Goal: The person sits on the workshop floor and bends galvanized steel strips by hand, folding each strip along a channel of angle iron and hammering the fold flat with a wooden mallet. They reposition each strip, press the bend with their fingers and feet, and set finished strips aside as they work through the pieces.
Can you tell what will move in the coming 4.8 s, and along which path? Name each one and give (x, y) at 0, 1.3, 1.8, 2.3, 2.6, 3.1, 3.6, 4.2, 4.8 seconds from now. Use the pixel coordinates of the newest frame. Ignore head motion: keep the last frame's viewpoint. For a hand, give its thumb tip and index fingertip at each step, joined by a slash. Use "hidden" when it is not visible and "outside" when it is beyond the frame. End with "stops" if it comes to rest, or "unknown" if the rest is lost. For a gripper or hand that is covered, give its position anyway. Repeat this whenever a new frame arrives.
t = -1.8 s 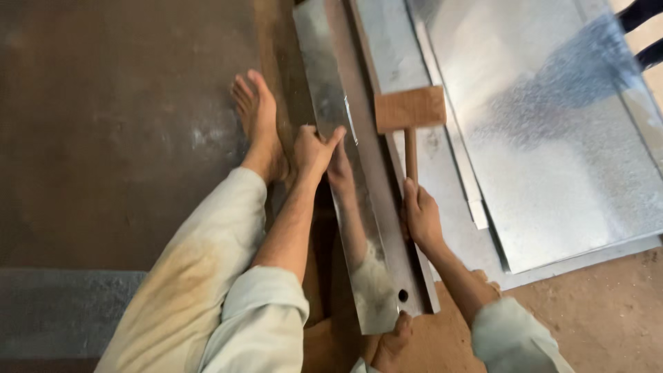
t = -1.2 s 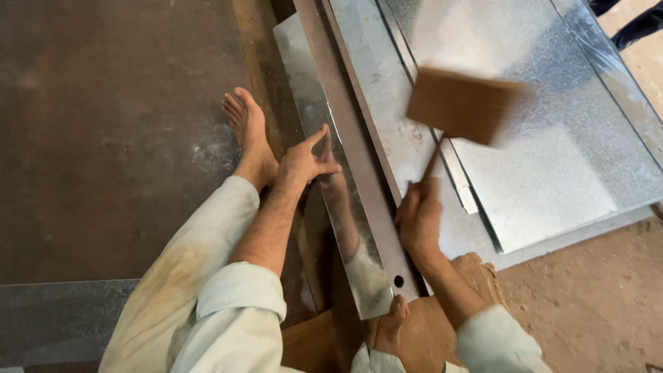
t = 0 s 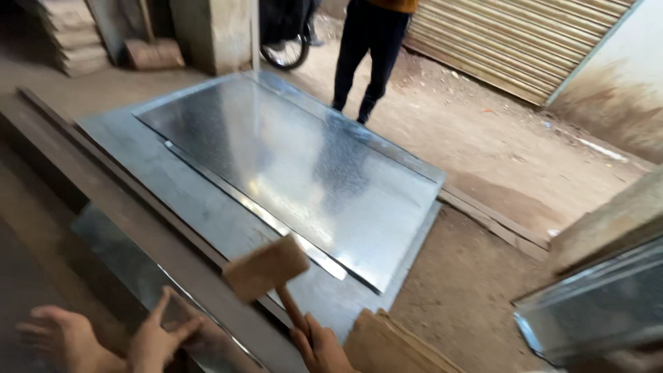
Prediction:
wooden mallet: (267, 269) (283, 246) (242, 236) (254, 260) (277, 301) (237, 286) (291, 303) (302, 243) (284, 193)
long galvanized steel strip with folded edge: (166, 295) (208, 314) (208, 310) (205, 310) (189, 312) (163, 293) (177, 305) (190, 305) (186, 307)
left hand: (201, 317)/(166, 286) (216, 311)/(176, 283) (214, 308)/(176, 277) (212, 303)/(172, 279) outside/(235, 344) (247, 353)/(202, 308) (251, 354)/(202, 309) (258, 352)/(208, 313) (258, 357)/(208, 317)
right hand: (295, 334)/(305, 332) (301, 298)/(304, 321) (274, 272)/(283, 300) (286, 312)/(297, 327) (313, 353)/(326, 357) (290, 315)/(296, 318) (338, 347)/(344, 352) (311, 312)/(312, 326) (270, 242)/(271, 268)

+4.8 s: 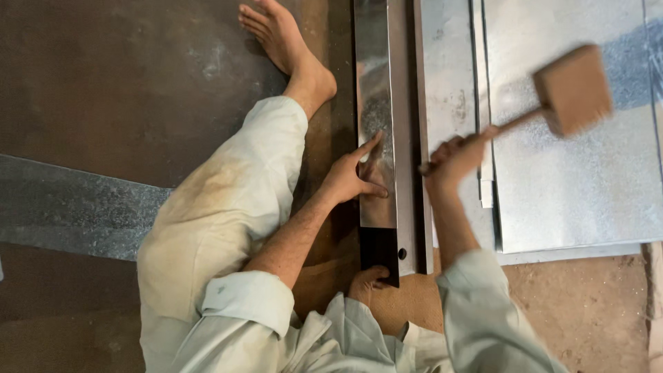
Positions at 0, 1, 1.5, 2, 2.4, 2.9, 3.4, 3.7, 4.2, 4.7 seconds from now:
wooden mallet: (572, 91) (440, 88) (452, 109) (483, 145) (437, 182) (438, 144) (509, 82) (467, 252) outside (589, 272)
long galvanized steel strip with folded edge: (374, 109) (373, 104) (373, 98) (374, 105) (376, 115) (378, 110) (376, 96) (372, 66) (377, 150) (372, 110)
left hand: (385, 198)/(379, 133) (386, 180)/(380, 111) (383, 184)/(381, 116) (382, 179)/(381, 110) (383, 180)/(378, 115) (390, 178)/(383, 109) (390, 174)/(382, 108) (391, 174)/(383, 110) (381, 252)/(373, 188) (356, 36)/(278, 12)
right hand: (488, 124)/(460, 147) (457, 153)/(440, 174) (438, 169)/(431, 188) (454, 207)/(437, 227) (468, 246)/(448, 266) (474, 212)/(446, 235) (453, 158)/(447, 171) (448, 310)/(441, 326) outside outside/(515, 359)

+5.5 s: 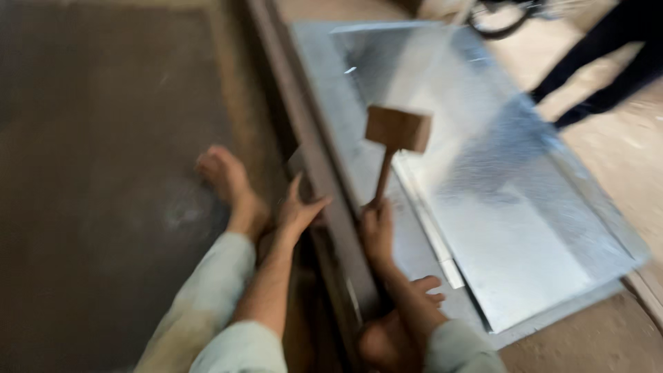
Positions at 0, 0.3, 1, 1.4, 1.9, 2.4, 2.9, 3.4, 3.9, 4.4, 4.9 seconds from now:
wooden mallet: (397, 131) (346, 169) (341, 137) (319, 121) (412, 105) (339, 152) (405, 76) (468, 189) (384, 145) (523, 115) (352, 141)
long galvanized steel strip with folded edge: (331, 249) (342, 273) (341, 276) (343, 280) (340, 273) (328, 269) (299, 247) (287, 177) (308, 245) (330, 271) (330, 272)
left hand: (331, 201)/(298, 170) (336, 197)/(305, 167) (335, 196)/(302, 165) (335, 197)/(303, 168) (335, 196)/(304, 165) (324, 207)/(302, 163) (301, 216)/(291, 169) (296, 187)/(272, 144) (310, 216)/(291, 170) (317, 212)/(296, 160) (318, 214)/(297, 157)
right hand: (368, 205)/(367, 207) (364, 232)/(366, 232) (361, 193)/(363, 210) (357, 173)/(364, 177) (379, 170)/(373, 187) (355, 214)/(361, 221) (405, 185)/(384, 208) (411, 202)/(407, 207) (360, 210)/(364, 218) (411, 166)/(397, 178) (365, 216)/(378, 220)

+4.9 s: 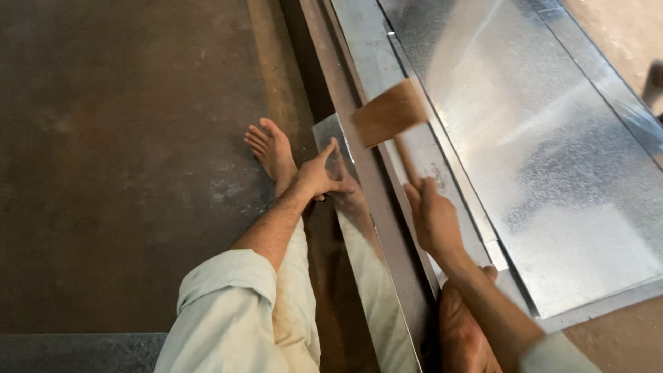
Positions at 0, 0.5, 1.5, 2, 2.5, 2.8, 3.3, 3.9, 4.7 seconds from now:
wooden mallet: (390, 115) (395, 176) (413, 132) (395, 118) (404, 199) (431, 209) (429, 173) (449, 149) (382, 117)
long galvanized steel strip with folded edge: (365, 249) (340, 213) (354, 253) (362, 252) (374, 268) (374, 269) (376, 264) (378, 264) (375, 255)
left hand: (353, 191)/(331, 133) (344, 165)/(335, 150) (338, 184)/(323, 134) (347, 194)/(326, 138) (351, 192)/(329, 140) (350, 191)/(329, 135) (354, 188)/(331, 134) (357, 188)/(334, 134) (361, 193)/(336, 136)
right hand: (402, 194)/(416, 198) (412, 259)/(441, 250) (417, 215)/(417, 211) (402, 182)/(399, 194) (455, 251)/(439, 264) (441, 268)/(446, 278) (445, 243)/(425, 257) (425, 202)/(419, 223) (406, 159)/(402, 187)

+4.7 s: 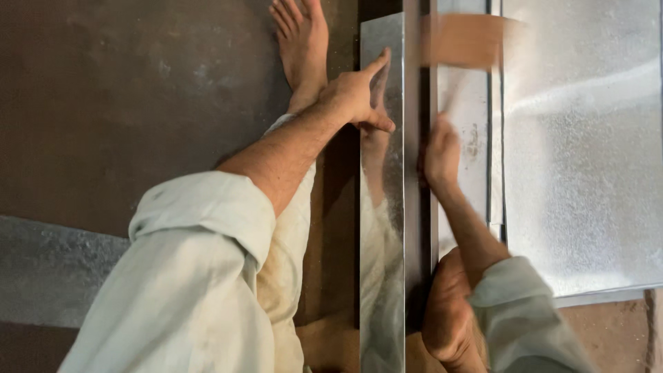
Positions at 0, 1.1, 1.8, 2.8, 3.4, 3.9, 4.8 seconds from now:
wooden mallet: (464, 44) (455, 155) (435, 185) (465, 203) stops
long galvanized steel strip with folded edge: (382, 207) (375, 217) (370, 220) (509, 343) (513, 369) outside outside
left hand: (391, 134)/(384, 48) (381, 124)/(380, 41) (373, 216)/(358, 190) outside outside outside outside
right hand: (467, 112)/(445, 143) (456, 251)/(469, 257) (392, 260)/(408, 255) outside outside outside outside

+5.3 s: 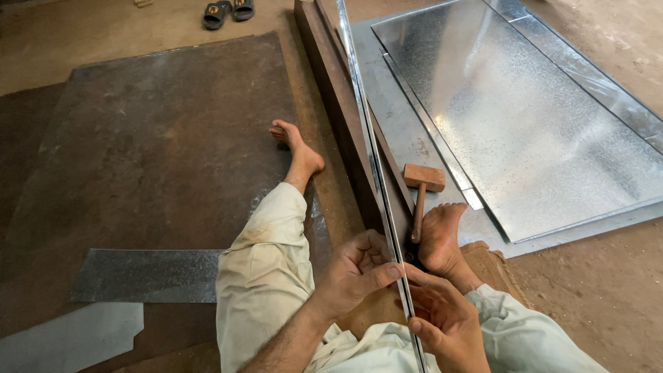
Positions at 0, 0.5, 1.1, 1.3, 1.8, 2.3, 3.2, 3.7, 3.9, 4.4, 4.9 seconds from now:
wooden mallet: (424, 180) (424, 180) (424, 180) (424, 180) (424, 180) (425, 180) (494, 211) (393, 196) (418, 197) (451, 205) (487, 261)
long galvanized steel strip with folded edge: (381, 186) (379, 182) (365, 196) (363, 184) (350, 149) (352, 171) (356, 180) (351, 174) (357, 184) (354, 178) (350, 174)
left hand: (395, 269)/(391, 257) (395, 257)/(391, 249) (372, 196)/(364, 193) (356, 195)/(351, 189) (382, 261)/(377, 242) (379, 246)/(370, 236) (378, 245)/(360, 230) (379, 245)/(365, 227) (379, 246)/(366, 229) (378, 240)/(361, 222) (388, 267)/(368, 246)
right hand: (415, 319)/(409, 273) (409, 309)/(409, 268) (420, 298)/(408, 287) (411, 276)/(409, 263) (372, 195)/(374, 188) (408, 211)/(422, 187) (462, 297)/(458, 298) (426, 260)/(433, 252) (432, 263)/(436, 264) (445, 281)/(448, 272) outside

